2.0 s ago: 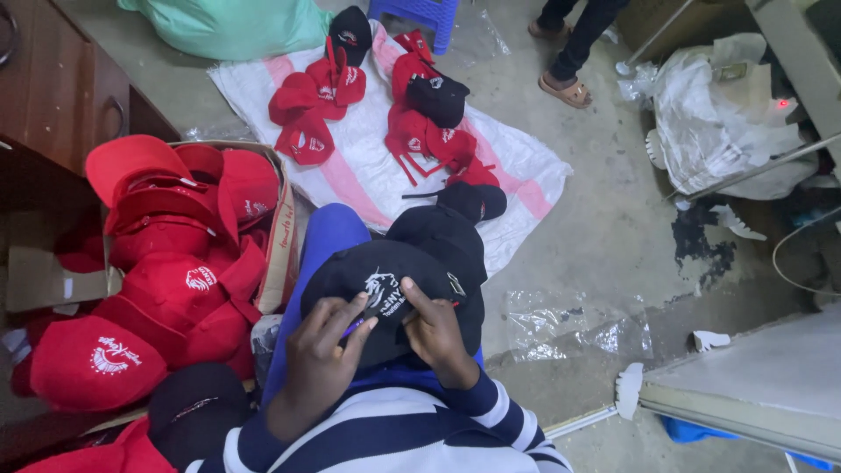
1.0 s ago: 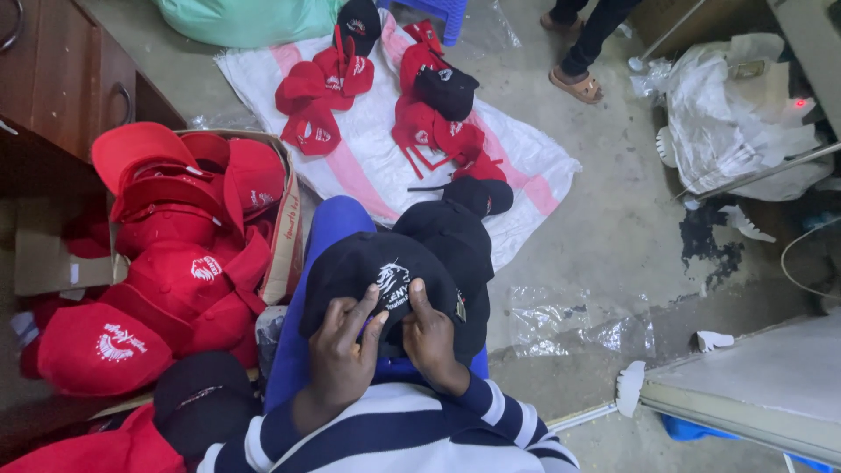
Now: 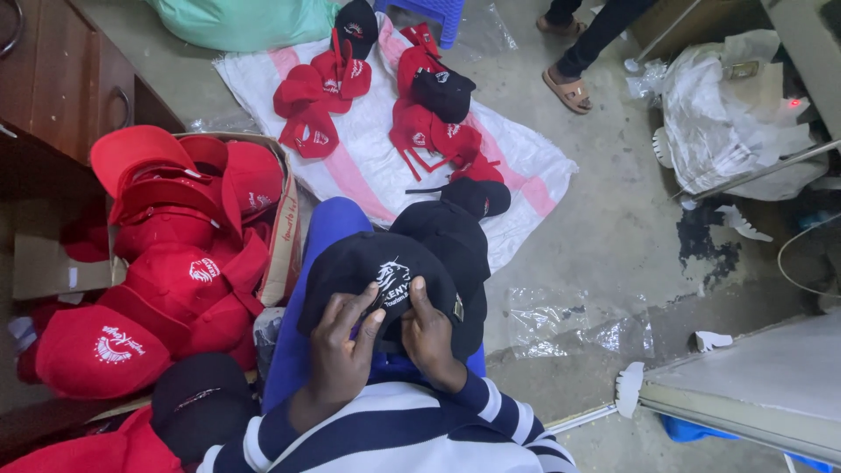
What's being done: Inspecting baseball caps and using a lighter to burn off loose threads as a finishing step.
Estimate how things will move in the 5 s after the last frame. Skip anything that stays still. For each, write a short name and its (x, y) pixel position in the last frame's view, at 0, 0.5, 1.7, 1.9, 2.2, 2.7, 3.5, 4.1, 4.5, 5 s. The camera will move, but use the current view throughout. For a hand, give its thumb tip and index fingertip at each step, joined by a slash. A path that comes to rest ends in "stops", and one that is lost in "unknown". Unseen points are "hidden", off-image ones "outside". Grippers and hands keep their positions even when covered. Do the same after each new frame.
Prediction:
purple thread snips: hidden hidden hidden (349, 316) hidden hidden hidden hidden (372, 313) (372, 313)
right hand: (422, 287)/(396, 292) (427, 290)/(403, 307) (415, 304)/(419, 281) (421, 297)/(410, 288) (416, 302)/(413, 287) (417, 306)/(427, 277) (422, 309)/(426, 282) (421, 306)/(428, 279) (428, 311)/(435, 271) (427, 303)/(427, 271)

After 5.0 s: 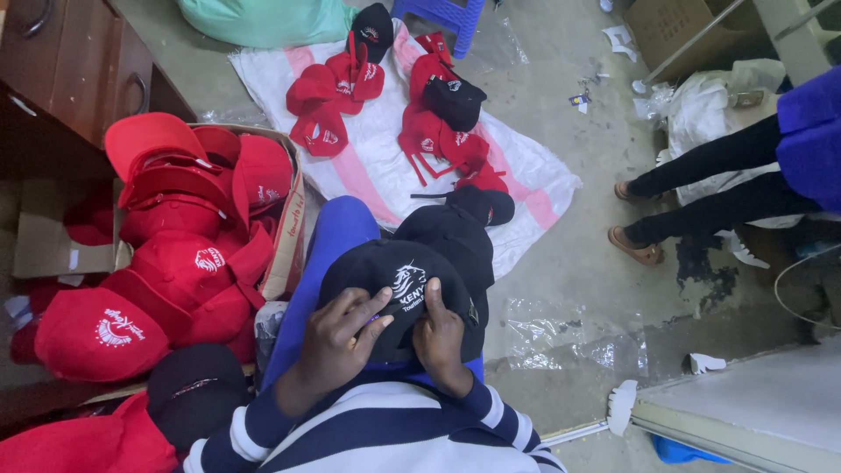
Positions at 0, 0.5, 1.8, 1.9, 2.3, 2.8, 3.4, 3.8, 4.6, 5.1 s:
black baseball cap: (392, 290) (395, 290) (391, 293) (392, 292) (391, 290) (392, 286) (394, 299) (390, 286) (394, 267) (372, 258)
purple thread snips: (374, 318) hidden hidden hidden hidden (358, 319) (321, 298) (297, 285) hidden hidden
left hand: (386, 319)/(388, 292) (389, 316)/(391, 298) (382, 310)/(387, 301) (380, 310)/(385, 296) (382, 305)/(390, 292) (380, 315)/(379, 287) (383, 362)/(398, 362) (330, 277)/(321, 247) (367, 340)/(374, 324) (375, 334)/(387, 317)
right hand: (427, 311)/(429, 278) (423, 280)/(413, 301) (416, 282)/(408, 308) (415, 281)/(408, 309) (411, 294)/(409, 288) (428, 306)/(437, 276) (437, 285)/(412, 281) (435, 282)/(417, 301) (465, 241)/(418, 237) (431, 247)/(393, 245)

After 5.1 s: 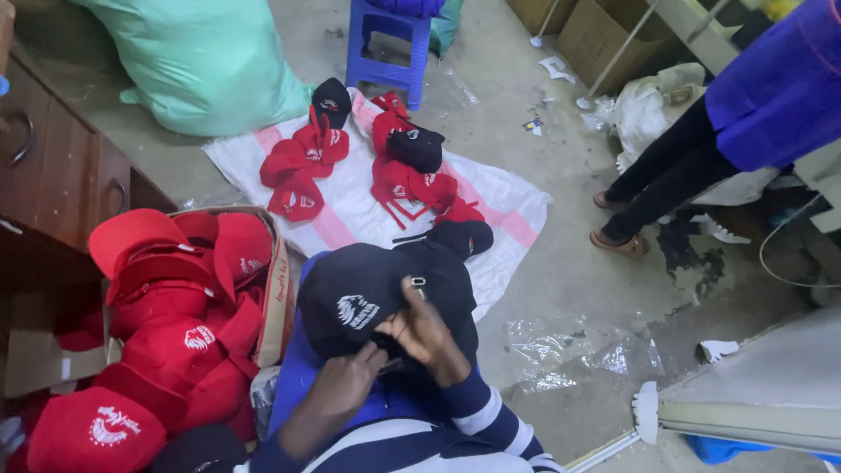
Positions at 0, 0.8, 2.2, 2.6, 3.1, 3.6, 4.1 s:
black baseball cap: (357, 300) (327, 303) (333, 286) (327, 287) (325, 286) (324, 287) (335, 283)
purple thread snips: hidden hidden (262, 346) (310, 355) (316, 354) (323, 353) (325, 348)
left hand: (370, 373)/(380, 355) (354, 376)/(355, 372) (299, 366)/(314, 354) (343, 343)/(339, 351) (341, 341)/(333, 352) (347, 341)/(346, 339) (354, 343)/(347, 347)
right hand: (409, 281)/(374, 285) (367, 326)/(360, 324) (372, 314)/(364, 297) (375, 311)/(369, 299) (375, 314)/(373, 299) (365, 322)/(364, 307) (365, 329)/(363, 305)

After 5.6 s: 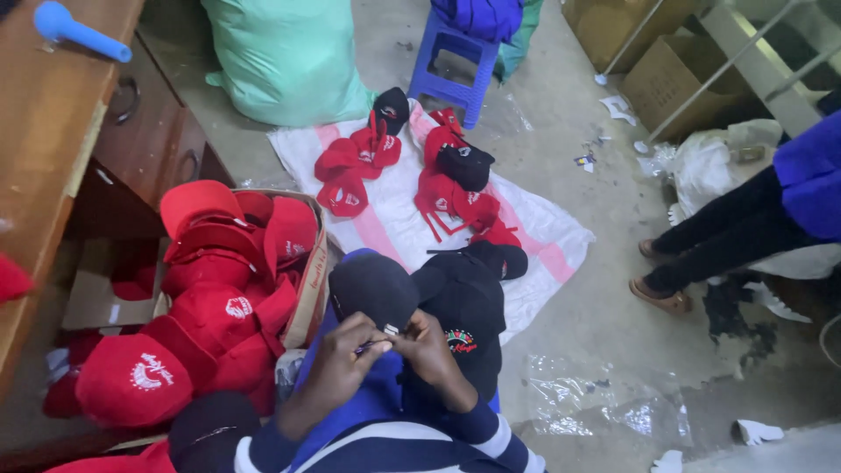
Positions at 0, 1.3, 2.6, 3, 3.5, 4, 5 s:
black baseball cap: (373, 292) (378, 291) (373, 284) (365, 291) (373, 305) (365, 369) (360, 346)
purple thread snips: hidden (339, 340) (347, 327) (345, 325) (343, 323) hidden hidden
left hand: (386, 346)/(385, 344) (362, 338)/(354, 340) (374, 330)/(363, 326) (363, 324)/(364, 319) (372, 312)/(371, 291) (324, 292)/(339, 280) (282, 338)/(284, 311)
right hand: (385, 343)/(384, 323) (385, 346)/(386, 319) (383, 341)/(386, 318) (381, 324)/(382, 295) (398, 294)/(390, 283) (407, 332)/(407, 333) (388, 344)/(383, 333)

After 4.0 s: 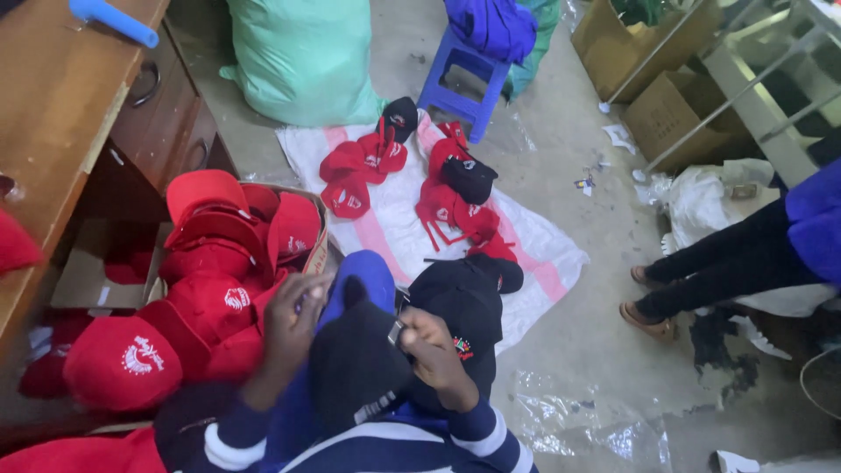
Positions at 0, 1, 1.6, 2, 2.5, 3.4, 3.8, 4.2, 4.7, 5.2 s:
black baseball cap: (359, 365) (354, 341) outside hidden hidden hidden hidden hidden hidden hidden
black baseball cap: (464, 323) (464, 323) (464, 323) (464, 323) (454, 316) (417, 329) (329, 298) (345, 301) (403, 291) (428, 326)
black baseball cap: (455, 276) (455, 276) (455, 276) (455, 276) (455, 276) (455, 276) (445, 294) (441, 336) (480, 340) (480, 340)
purple thread snips: hidden hidden hidden hidden hidden (353, 281) (299, 281) (295, 289) (358, 304) (359, 312)
left hand: (322, 286)/(337, 275) (277, 331)/(280, 304) outside unknown
right hand: (402, 330)/(402, 331) (383, 341)/(377, 330) (453, 308)/(443, 298) (513, 310)/(507, 301) (452, 382)/(438, 354) (457, 356)/(461, 319) (457, 343)/(448, 319) (474, 403)/(456, 372) (409, 323)/(427, 293) (470, 282)/(460, 281)

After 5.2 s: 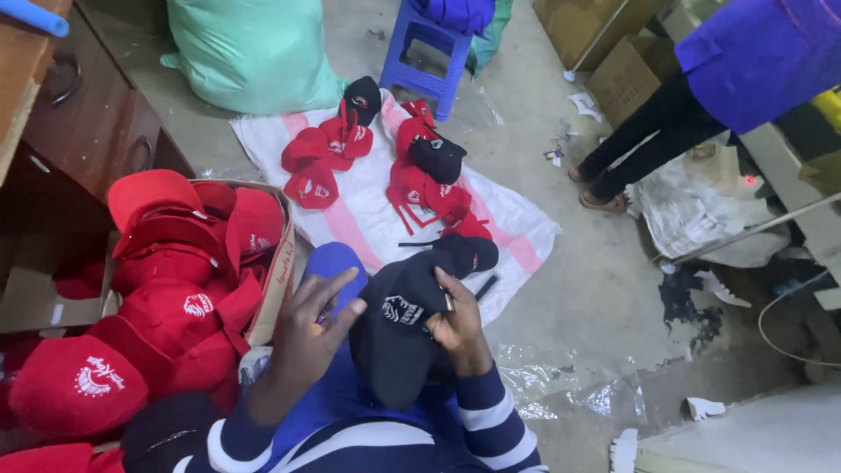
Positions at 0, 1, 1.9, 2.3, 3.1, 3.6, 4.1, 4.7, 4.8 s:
black baseball cap: (401, 322) (378, 333) (375, 319) stops
purple thread snips: (325, 317) (311, 311) (352, 336) (379, 333) (373, 325) stops
left hand: (360, 309)/(356, 276) (330, 306)/(334, 289) (371, 347)/(367, 314) (373, 346)/(377, 320) (373, 340)/(370, 313) stops
right hand: (440, 274)/(430, 274) (405, 393)/(388, 329) (431, 305)/(400, 330) (417, 305)/(374, 305) (427, 311)/(413, 336) (429, 309)/(395, 323) (430, 306)/(400, 319) (427, 308)/(389, 318) (426, 312)/(392, 321)

